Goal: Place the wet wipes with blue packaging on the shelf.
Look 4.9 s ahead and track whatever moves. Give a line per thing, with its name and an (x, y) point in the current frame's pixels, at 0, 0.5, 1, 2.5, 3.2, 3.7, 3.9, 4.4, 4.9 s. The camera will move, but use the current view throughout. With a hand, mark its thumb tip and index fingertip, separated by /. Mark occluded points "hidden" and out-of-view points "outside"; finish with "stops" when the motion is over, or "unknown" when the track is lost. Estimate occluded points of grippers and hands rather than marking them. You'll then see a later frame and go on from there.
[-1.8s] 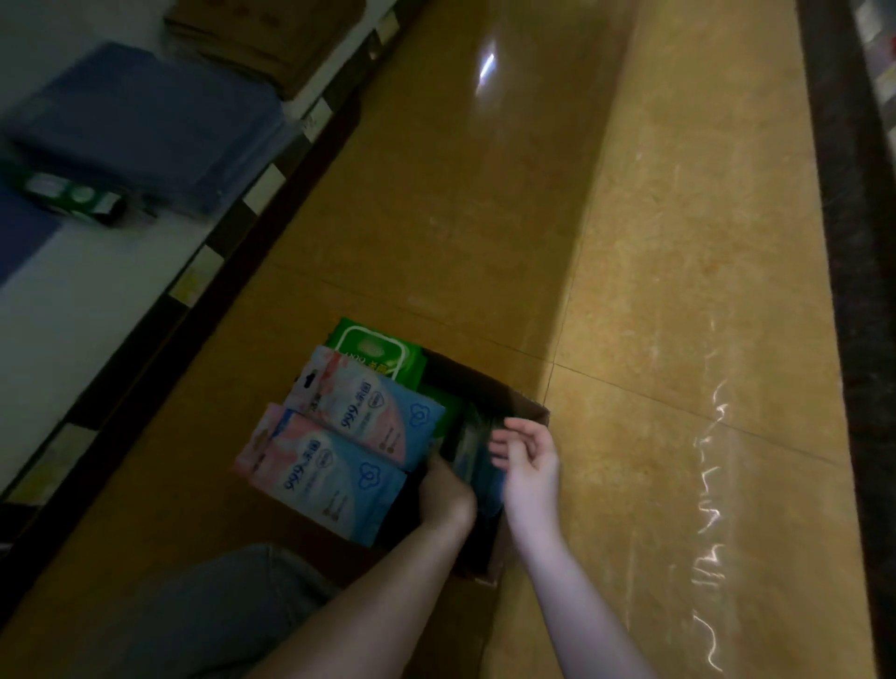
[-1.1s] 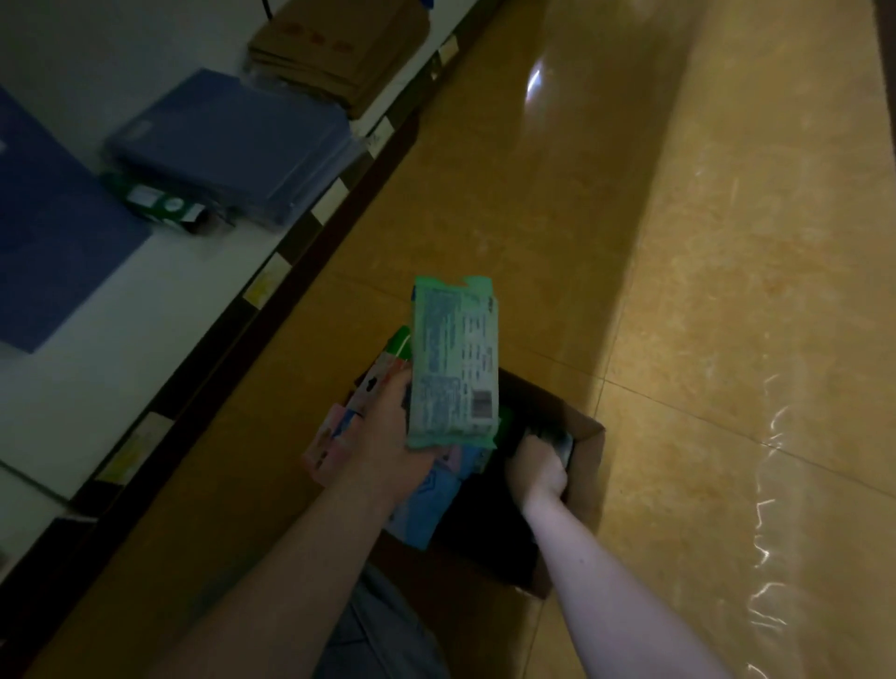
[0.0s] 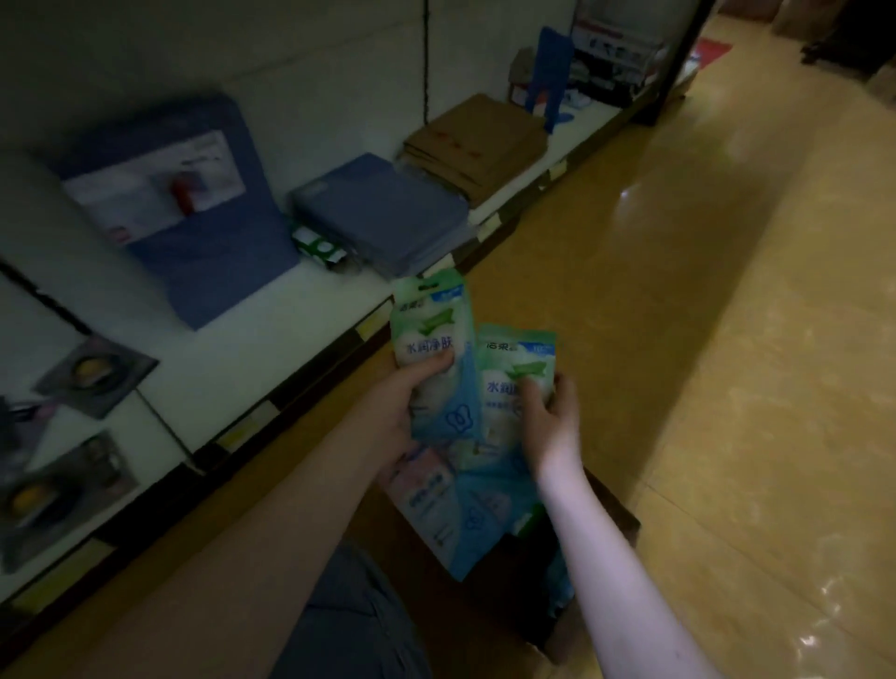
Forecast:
blue-green wet wipes pack: (437, 357) (77, 234) hidden hidden hidden hidden hidden hidden hidden
blue-green wet wipes pack: (507, 399) (43, 276) hidden hidden hidden hidden hidden hidden hidden
left hand: (459, 357)/(458, 347) (127, 223)/(153, 218) unknown
right hand: (528, 372)/(529, 370) (247, 228)/(267, 217) unknown

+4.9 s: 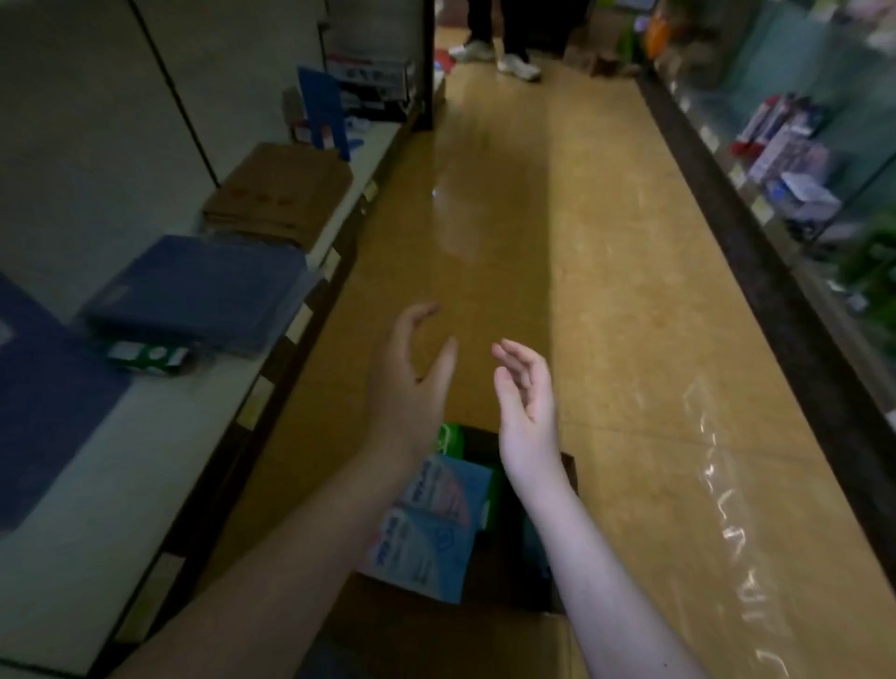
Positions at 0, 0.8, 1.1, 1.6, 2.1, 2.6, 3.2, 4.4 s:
blue-green wet wipes pack: hidden (532, 513) (530, 505) (482, 435) (439, 449) (428, 430) (223, 373) hidden
blue-green wet wipes pack: hidden (550, 521) (550, 521) (538, 503) (526, 484) (513, 463) (326, 377) hidden
left hand: (457, 334)/(447, 297) (523, 529)/(516, 529) (526, 510)/(527, 515) (456, 434)/(476, 431) (410, 454)/(466, 437) (429, 410)/(444, 412) (197, 325)/(233, 318) unknown
right hand: (497, 363)/(497, 340) (570, 486)/(562, 471) (566, 479)/(558, 464) (531, 500)/(545, 479) (531, 512)/(553, 475) (512, 454)/(532, 406) (329, 339)/(357, 282) unknown

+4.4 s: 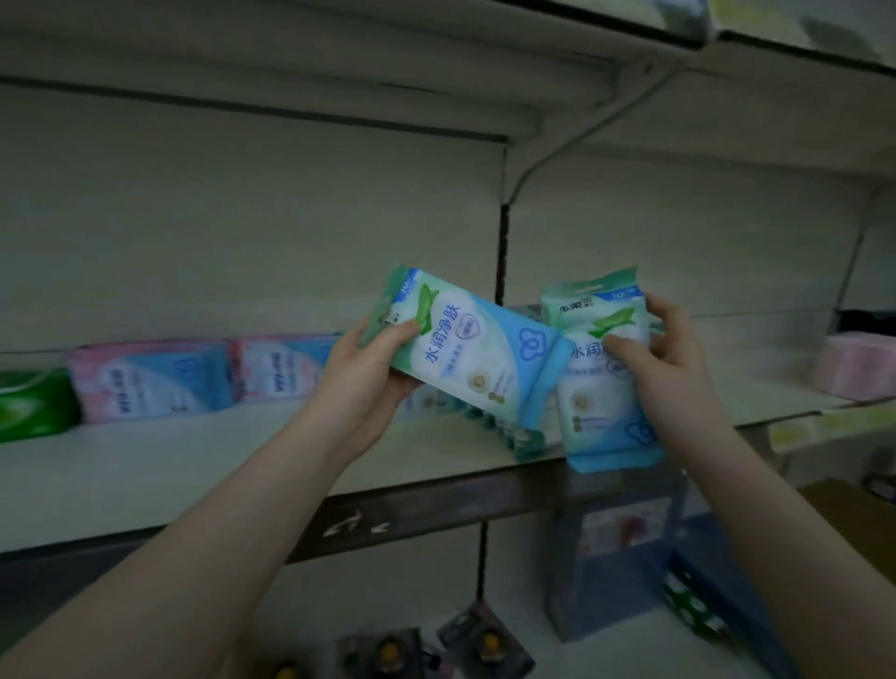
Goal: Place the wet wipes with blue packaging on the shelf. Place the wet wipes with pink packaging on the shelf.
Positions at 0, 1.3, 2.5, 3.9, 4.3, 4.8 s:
blue-green wet wipes pack: (473, 346) (342, 373) hidden hidden hidden hidden
blue-green wet wipes pack: (605, 371) (393, 401) (405, 406) stops
left hand: (418, 326)/(424, 309) (363, 378)/(345, 367) (608, 377)/(582, 340) outside outside outside
right hand: (608, 337)/(625, 294) (391, 385)/(342, 355) (617, 400)/(612, 363) outside outside outside

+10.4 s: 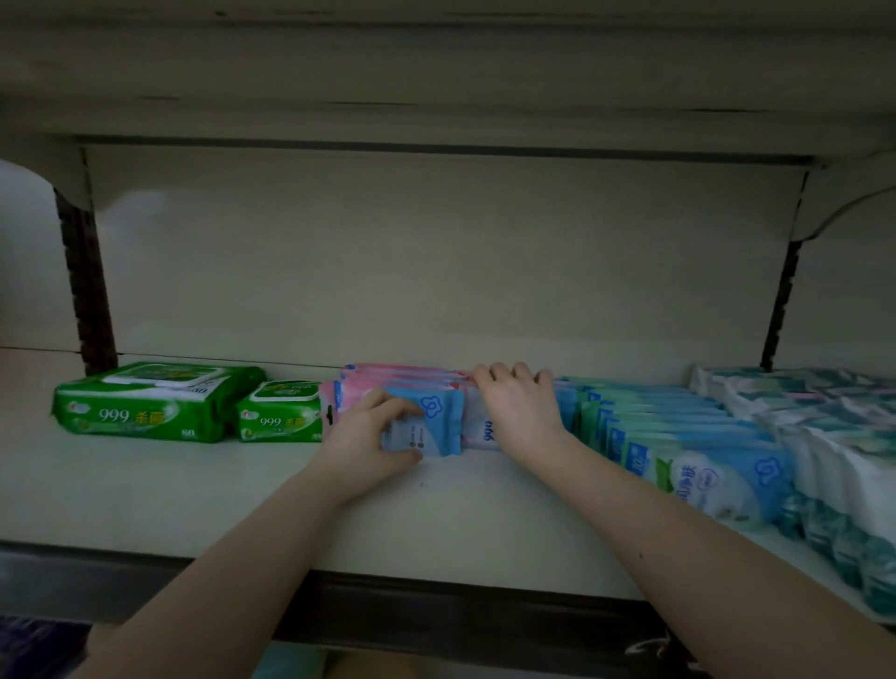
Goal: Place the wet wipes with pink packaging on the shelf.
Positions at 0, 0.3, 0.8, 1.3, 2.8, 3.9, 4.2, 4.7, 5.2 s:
pink and blue wet wipes pack with red corner: (511, 416) (512, 418) (531, 431) stops
left hand: (419, 454)/(420, 414) (427, 453)/(428, 410) (521, 428)/(517, 402) outside unknown
right hand: (491, 410)/(484, 377) (497, 417)/(479, 373) (567, 401)/(560, 358) (892, 464)/(871, 423) unknown

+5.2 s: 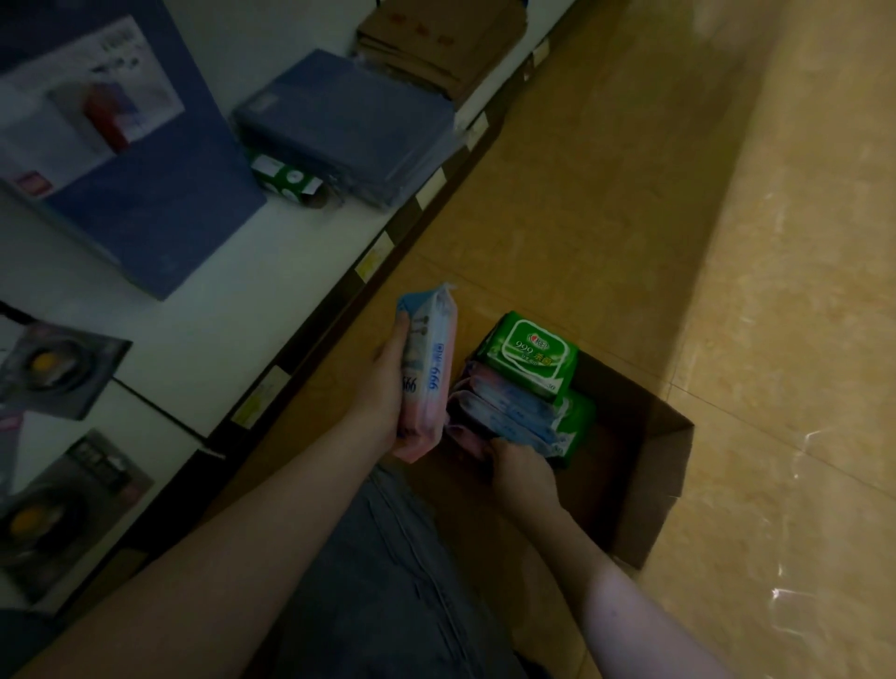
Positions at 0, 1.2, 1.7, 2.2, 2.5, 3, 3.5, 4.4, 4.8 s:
pink and blue wet wipes pack: (473, 447) outside hidden hidden hidden hidden hidden hidden hidden
right hand: (494, 451)/(487, 453) outside unknown

